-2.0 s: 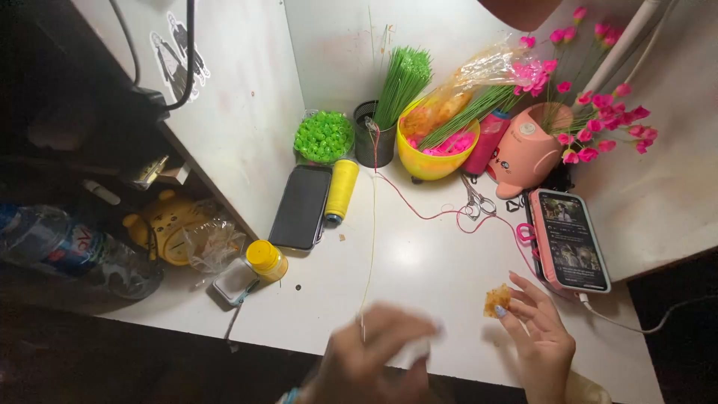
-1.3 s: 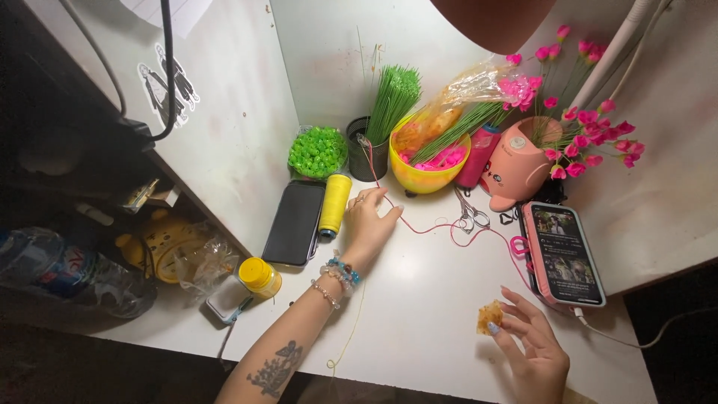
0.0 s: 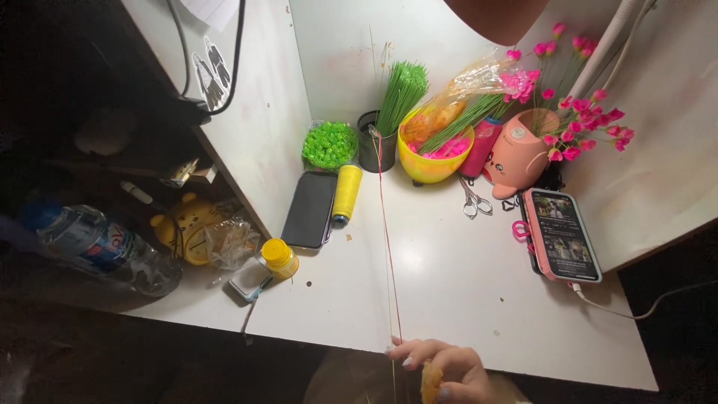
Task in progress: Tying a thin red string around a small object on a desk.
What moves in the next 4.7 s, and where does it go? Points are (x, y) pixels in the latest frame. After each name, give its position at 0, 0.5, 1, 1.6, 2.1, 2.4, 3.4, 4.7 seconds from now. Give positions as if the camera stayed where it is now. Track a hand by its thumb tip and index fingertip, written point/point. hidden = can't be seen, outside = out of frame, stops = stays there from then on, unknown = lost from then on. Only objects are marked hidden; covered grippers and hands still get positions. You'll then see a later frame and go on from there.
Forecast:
thin red string: (393, 275) (391, 279) (390, 282) (413, 261) (398, 236) (395, 231) (392, 231) (406, 257)
thin yellow string: (388, 286) (388, 294) (389, 301) (412, 268) (400, 226) (396, 217) (389, 211) (399, 240)
piece of golden fried snack: (431, 384) hidden hidden (412, 229) (394, 266) (392, 268) (390, 270) (439, 296)

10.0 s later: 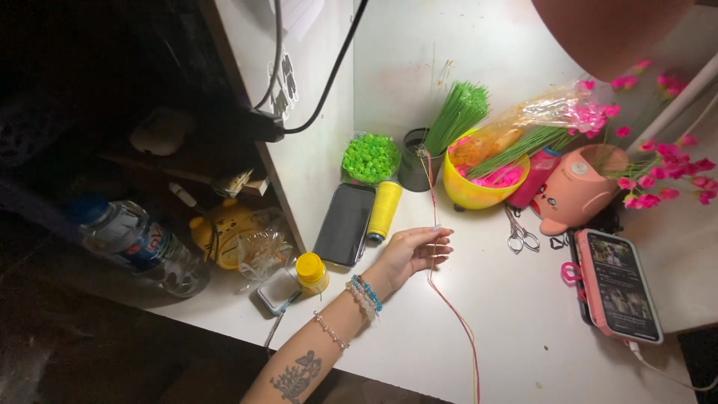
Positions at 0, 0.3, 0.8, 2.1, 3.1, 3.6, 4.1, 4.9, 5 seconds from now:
thin red string: (441, 294) (438, 293) (446, 269) (453, 242) (430, 234) (483, 238) (514, 279) (487, 306) (482, 302)
thin yellow string: (433, 286) (432, 286) (443, 274) (438, 296) (411, 321) (439, 282) (434, 281) (417, 318) (419, 317)
left hand: (438, 230)/(449, 232) (440, 232)/(450, 235) (435, 227)/(443, 229) (453, 250)/(439, 257) (445, 254)/(422, 234) (460, 261)/(429, 235) (458, 259)/(434, 238) (461, 260)/(452, 262) (459, 266)/(450, 264)
right hand: (518, 377)/(498, 389) (467, 235)/(461, 231) (457, 210)/(455, 199) (487, 217)/(470, 206) (442, 240)/(444, 215) (554, 231)/(542, 215) outside (471, 260)/(470, 222) (453, 249)/(447, 212)

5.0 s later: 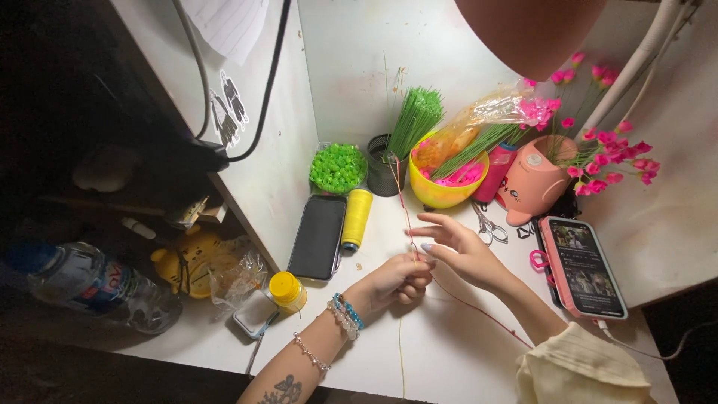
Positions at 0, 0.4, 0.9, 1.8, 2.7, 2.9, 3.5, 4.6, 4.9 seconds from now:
thin red string: (460, 301) (463, 287) (405, 207) (428, 240) (412, 226) (414, 234) (418, 224) (479, 287) (414, 223)
thin yellow string: (401, 323) (414, 250) (410, 247) (410, 249) (419, 262) (418, 259) (416, 292) (401, 315) (401, 304)
left hand: (435, 268)/(426, 267) (438, 266)/(425, 264) (438, 266)/(422, 260) (438, 270)/(424, 259) (433, 262)/(376, 203) (431, 262)/(378, 205) (434, 268)/(383, 206) (439, 269)/(387, 216) (438, 270)/(388, 218)
right hand: (425, 253)/(417, 217) (422, 238)/(413, 212) (415, 219)/(413, 211) (423, 224)/(417, 189) (453, 208)/(436, 188) (424, 219)/(418, 195) (444, 214)/(439, 196) (556, 307)/(557, 274) (429, 249)/(418, 233)

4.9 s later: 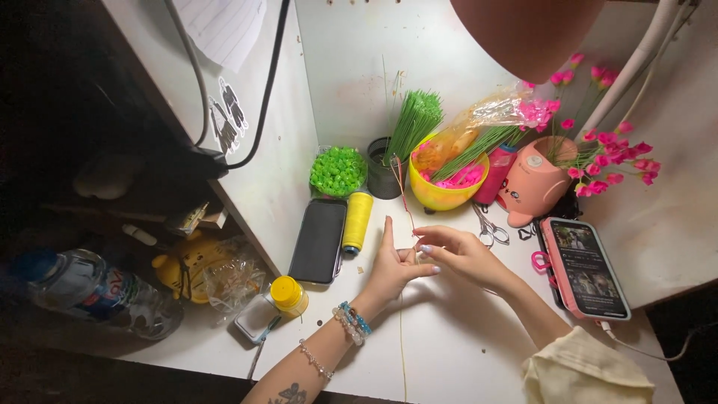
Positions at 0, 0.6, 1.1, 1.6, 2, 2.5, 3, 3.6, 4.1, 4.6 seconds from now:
thin red string: (413, 224) (409, 210) (411, 212) (453, 257) (425, 233) (443, 254) (421, 240) (451, 275) (456, 292) (433, 253)
thin yellow string: (402, 305) (416, 249) (416, 248) (396, 251) (400, 252) (419, 254) (417, 257) (394, 265) (395, 263) (423, 251)
left hand: (437, 271)/(387, 220) (439, 273)/(390, 218) (441, 273)/(402, 218) (430, 252)/(424, 267) (417, 243)/(425, 271) (440, 263)/(437, 280) (436, 259)/(442, 287) (404, 232)/(423, 269) (415, 235)/(424, 281) (441, 272)/(424, 283)
right hand: (428, 250)/(417, 235) (415, 214)/(413, 214) (421, 214)/(417, 213) (431, 217)/(427, 215) (433, 231)/(428, 224) (416, 221)/(409, 193) (432, 219)/(417, 214) (448, 228)/(430, 224) (446, 227)/(428, 222) (452, 226)/(438, 199)

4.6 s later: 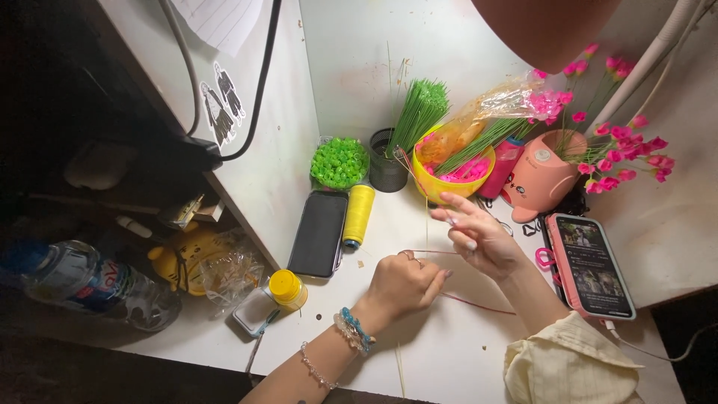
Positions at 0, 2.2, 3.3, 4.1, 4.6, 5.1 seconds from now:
thin red string: (435, 251) (506, 256) (424, 217) (425, 207) (433, 209) (429, 227)
thin yellow string: (425, 249) (441, 263) (438, 265) (432, 256) (436, 264) (444, 273)
left hand: (444, 272)/(425, 282) (459, 292)/(426, 304) (473, 318)/(437, 323) (464, 315)/(436, 316) (471, 319)/(438, 318) (476, 332)/(445, 327)
right hand: (456, 224)/(442, 195) outside (431, 226)/(428, 232) (430, 208)/(434, 234) (445, 215)/(445, 205) (438, 216)/(450, 210)

